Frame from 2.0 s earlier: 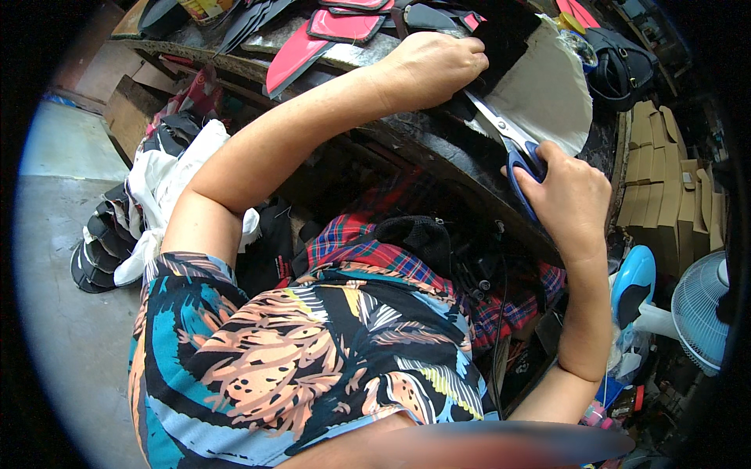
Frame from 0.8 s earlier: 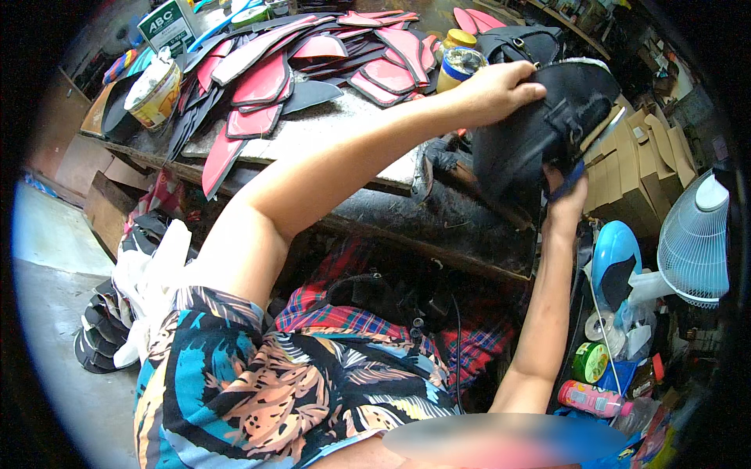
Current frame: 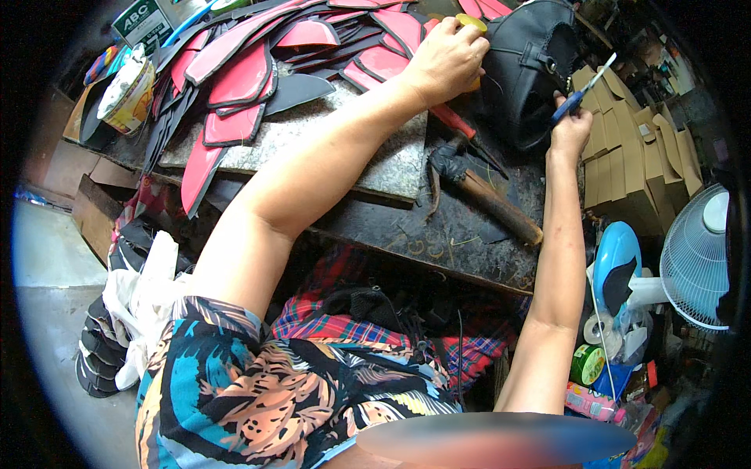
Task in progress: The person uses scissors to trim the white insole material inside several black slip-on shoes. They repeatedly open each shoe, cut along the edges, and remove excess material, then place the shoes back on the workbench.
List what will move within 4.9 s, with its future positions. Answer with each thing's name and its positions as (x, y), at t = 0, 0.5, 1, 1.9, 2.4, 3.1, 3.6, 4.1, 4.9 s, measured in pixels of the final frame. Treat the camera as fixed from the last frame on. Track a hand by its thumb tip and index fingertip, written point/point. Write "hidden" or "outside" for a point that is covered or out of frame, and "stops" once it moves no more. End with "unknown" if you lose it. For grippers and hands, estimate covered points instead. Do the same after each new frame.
blue-handled scissors: (582, 93) (588, 104) (570, 89) (579, 95) (522, 93) (501, 91) (492, 94) (502, 103) (509, 105)
black loafer upper with buckle: (528, 73) (536, 70) (533, 58) stops
left hand: (482, 69)/(481, 49) (498, 113)/(524, 92) (495, 107)/(509, 69) (367, 155)/(348, 108) (368, 222)/(365, 186) (341, 172)/(343, 142) (349, 209)/(340, 178) (143, 231)/(123, 223) (124, 230)/(100, 225)
right hand: (552, 90)/(567, 105) (561, 96)/(571, 113) (541, 89)/(561, 106) (553, 104)/(560, 100) (506, 111)/(520, 98) (491, 117)/(510, 102) (486, 122)/(505, 104) (503, 123)/(512, 104) (514, 124)/(518, 104)

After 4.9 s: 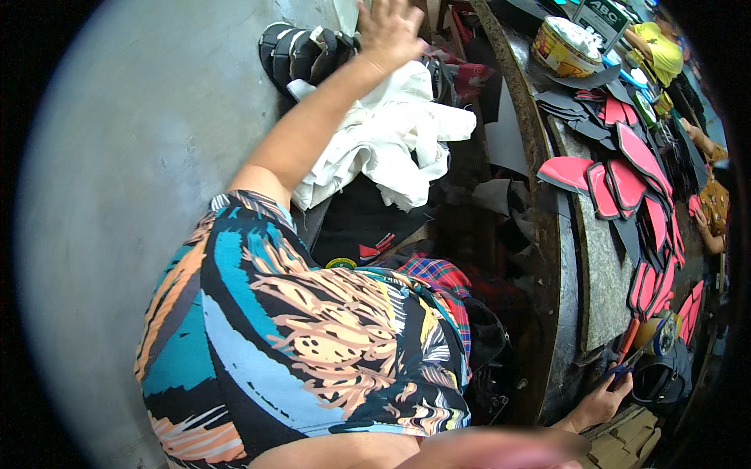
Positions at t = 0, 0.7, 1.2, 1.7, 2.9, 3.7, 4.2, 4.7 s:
stack of black loafer uppers: (432, 80) (432, 80) (409, 47) (397, 59) (448, 59) (623, 271) (607, 274) hidden
left hand: (421, 41)/(416, 11) (428, 56)/(423, 30) (436, 86)/(440, 64) (411, 57)/(413, 43) (430, 20)/outside (598, 198)/(695, 192) (652, 281)/(683, 290) unknown
right hand: (616, 374)/(629, 371) (614, 375)/(625, 373) (607, 379)/(620, 377) (607, 380)/(620, 378) (615, 367)/(626, 367) (619, 364)/(626, 365) (626, 368)/(629, 363) (626, 357)/(627, 356)

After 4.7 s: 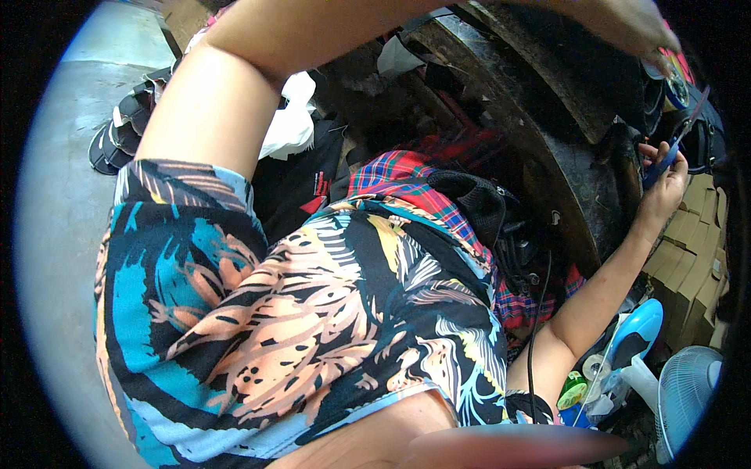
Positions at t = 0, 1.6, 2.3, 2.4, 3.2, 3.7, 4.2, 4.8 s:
blue-handled scissors: (674, 148) (662, 150) (662, 111) (659, 106) (683, 178) (651, 167) (646, 138) (655, 135)
stack of black loafer uppers: hidden (632, 47) (611, 11) (609, 10) (606, 19) stops
black loafer upper with buckle: hidden hidden (629, 1) outside (632, 16) stops
right hand: (662, 143)/(662, 141) (650, 156)/(661, 151) (627, 105)/(642, 107) (623, 104)/(639, 104) (666, 179)/(667, 184) (636, 180)/(649, 191) (634, 154)/(652, 165) (646, 153)/(659, 169)

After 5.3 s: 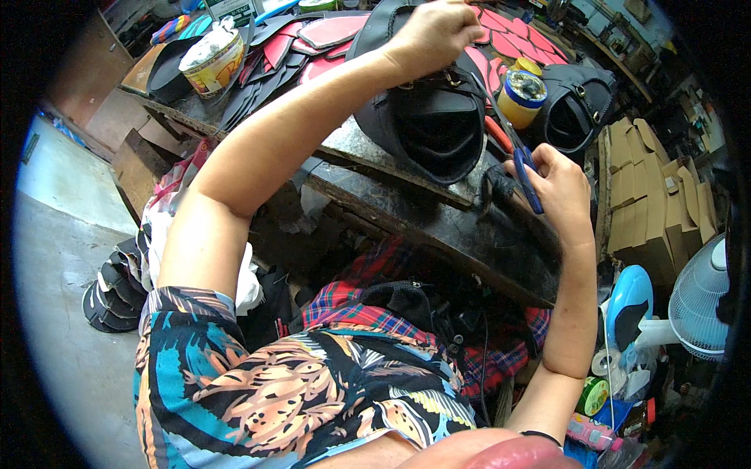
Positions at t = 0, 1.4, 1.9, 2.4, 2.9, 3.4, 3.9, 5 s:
blue-handled scissors: (518, 145) (476, 101) (485, 107) (463, 120) (442, 132) (570, 212) (520, 196) (637, 309)
black loafer upper with buckle: (420, 87) (422, 74) (418, 79) (426, 81) (420, 79) (425, 82) (417, 87) (535, 207)
left hand: (491, 31)/(478, 28) (388, 95)/(386, 84) (384, 105)/(375, 90) (384, 104)/(379, 101) (375, 103)/(372, 101) (416, 191)/(429, 168) (409, 187)/(408, 175) (442, 154)/(449, 156)
right hand: (514, 164)/(535, 171) (527, 126)/(527, 86) (536, 130)/(538, 90) (516, 149)/(507, 112) (489, 163)/(486, 136) (576, 248)/(590, 232) (524, 203)/(506, 218) (619, 323)/(612, 297)

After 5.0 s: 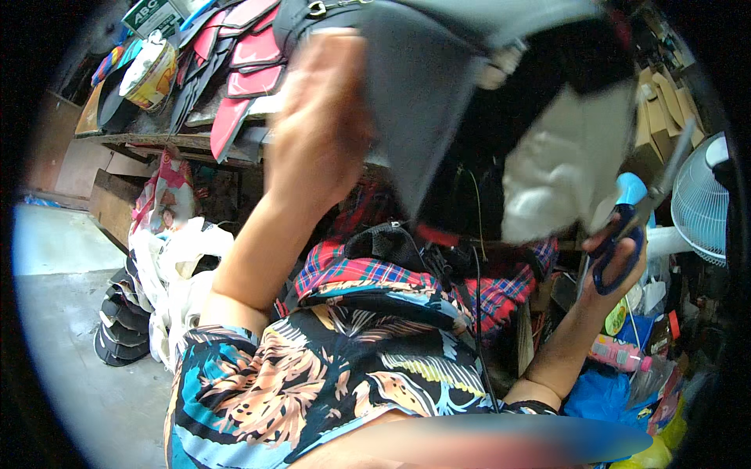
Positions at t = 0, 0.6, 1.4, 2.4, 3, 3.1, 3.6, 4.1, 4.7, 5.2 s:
blue-handled scissors: (640, 213) (553, 212) (568, 221) (574, 207) (570, 214) (539, 224) (536, 198) (538, 203) (506, 213) (527, 213)
black loafer upper with buckle: (499, 117) (499, 168) (496, 174) (503, 169) (508, 167) (501, 165) (494, 156) (490, 163) (492, 167) (491, 172)
left hand: (376, 82)/(389, 84) (518, 144)/(548, 115) (520, 151)/(528, 144) (521, 138)/(520, 132) (482, 108)/(497, 100) (451, 113)/(484, 98) (439, 118)/(471, 95) (447, 156)/(472, 129) (443, 146)/(441, 141) (442, 173)/(463, 165)
right hand: (623, 230)/(610, 204) (545, 233)/(560, 233) (575, 256)/(594, 235) (583, 244)/(603, 226) (571, 252)/(591, 237) (550, 261)/(568, 243) (544, 231)/(562, 214) (546, 246)/(561, 223) (525, 245)/(537, 218) (538, 248)/(554, 229)

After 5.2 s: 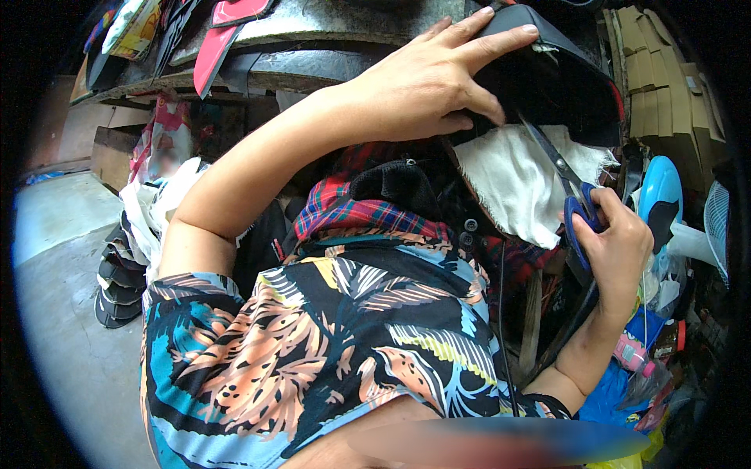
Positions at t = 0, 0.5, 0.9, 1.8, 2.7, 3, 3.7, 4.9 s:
blue-handled scissors: (566, 174) (561, 179) (567, 178) (565, 204) (626, 251) (611, 223) (636, 121) (626, 22)
black loafer upper with buckle: (534, 117) (535, 119) (537, 119) (543, 120) hidden outside outside outside
left hand: (473, 110)/(500, 104) (499, 88)/(509, 77) (473, 133)/(479, 131) (506, 59)/(502, 41) unknown
right hand: (572, 216)/(593, 199) (569, 224)/(592, 195) (575, 223)/(596, 197) (568, 236)/(590, 225) (598, 275)/(625, 256) (587, 251)/(608, 236) (626, 125)/(607, 116) (594, 17)/(605, 26)

